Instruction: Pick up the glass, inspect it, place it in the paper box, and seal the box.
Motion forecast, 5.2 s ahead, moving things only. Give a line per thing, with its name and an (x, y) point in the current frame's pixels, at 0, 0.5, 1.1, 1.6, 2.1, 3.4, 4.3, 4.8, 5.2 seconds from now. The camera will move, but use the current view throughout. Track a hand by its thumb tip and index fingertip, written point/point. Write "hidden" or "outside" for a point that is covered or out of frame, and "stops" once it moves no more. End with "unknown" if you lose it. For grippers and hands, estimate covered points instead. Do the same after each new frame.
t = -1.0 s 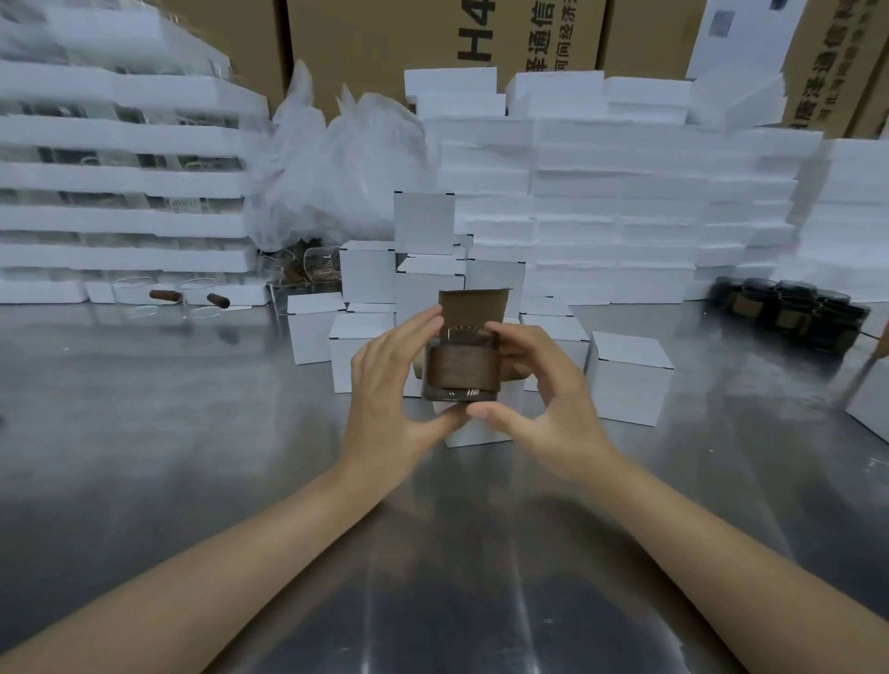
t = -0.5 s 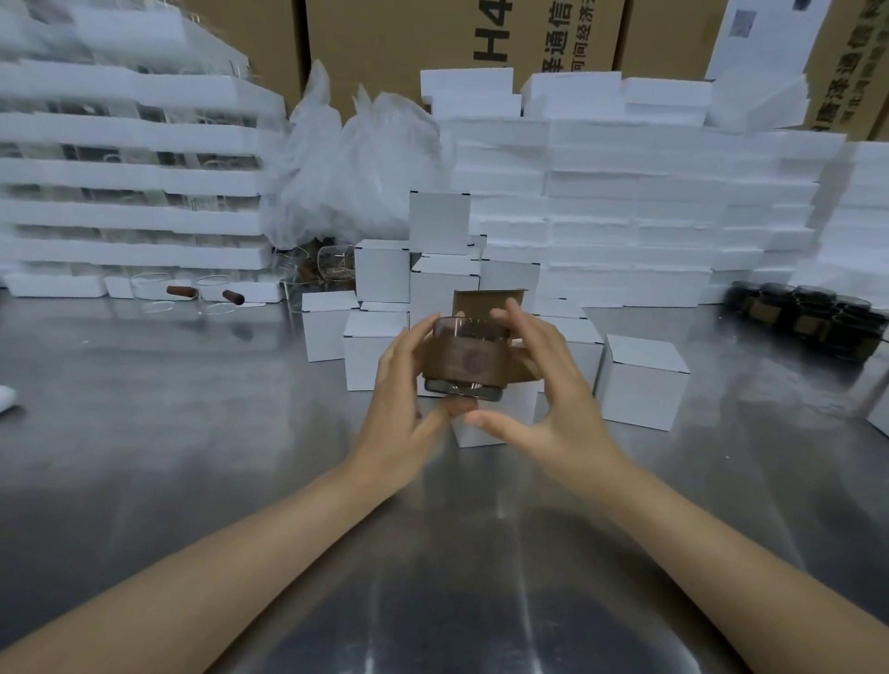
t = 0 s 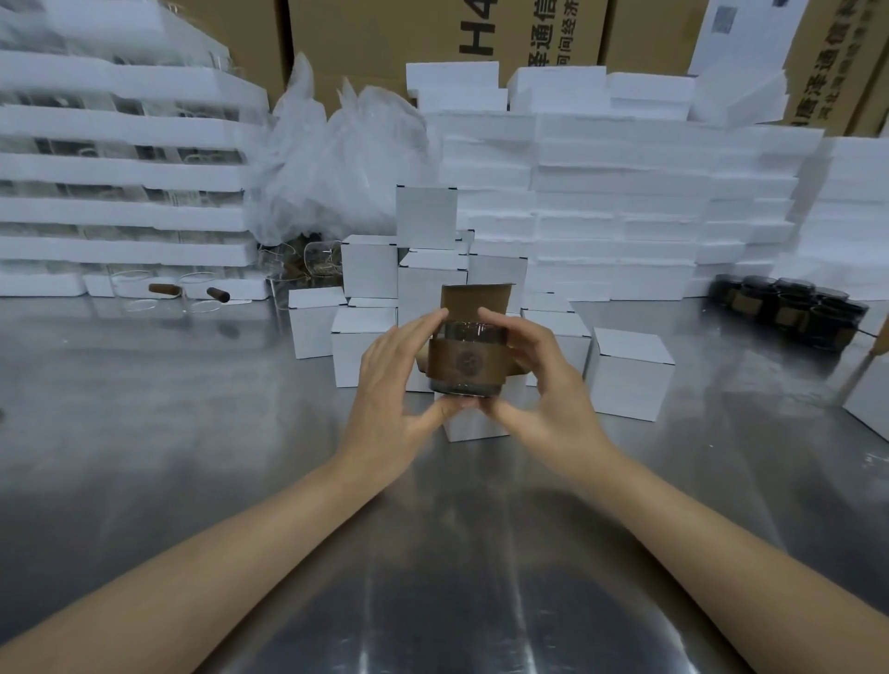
dark glass cup with brown sleeve: (467, 360) (461, 358) (466, 353) (463, 354) (476, 355) (478, 342) (475, 352) (457, 365) (466, 360)
left hand: (475, 390)/(440, 307) (465, 374)/(470, 326) (462, 375)/(453, 319) (470, 387)/(442, 310) (474, 393)/(439, 305) (471, 387)/(438, 302) (477, 384)/(444, 306) (416, 354)/(411, 307) (447, 358)/(443, 310)
right hand: (470, 399)/(485, 318) (467, 389)/(493, 307) (477, 381)/(496, 305) (472, 391)/(492, 302) (466, 396)/(504, 323) (503, 360)/(505, 296) (467, 393)/(501, 319) (466, 400)/(483, 319) (463, 396)/(487, 316)

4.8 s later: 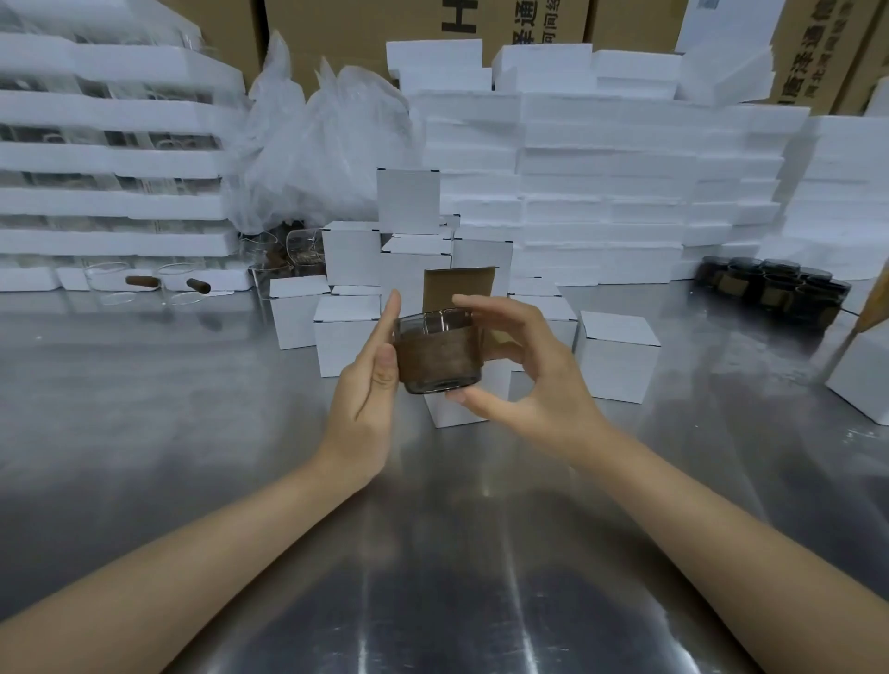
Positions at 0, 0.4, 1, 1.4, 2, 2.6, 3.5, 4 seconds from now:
dark glass cup with brown sleeve: (439, 350) (448, 345) (495, 302) (465, 324) (461, 354) hidden hidden hidden
left hand: (396, 340)/(392, 293) (428, 343)/(424, 295) (433, 358)/(442, 320) (437, 364)/(443, 360) (433, 357)/(396, 309) (452, 379)/(463, 366) (439, 368)/(442, 340) (436, 379)/(441, 340)
right hand: (449, 387)/(465, 303) (446, 382)/(468, 300) (510, 317)/(507, 310) (504, 328)/(493, 324) (548, 313)/(538, 279) (498, 348)/(488, 302) (482, 354)/(466, 337) (484, 362)/(472, 348)

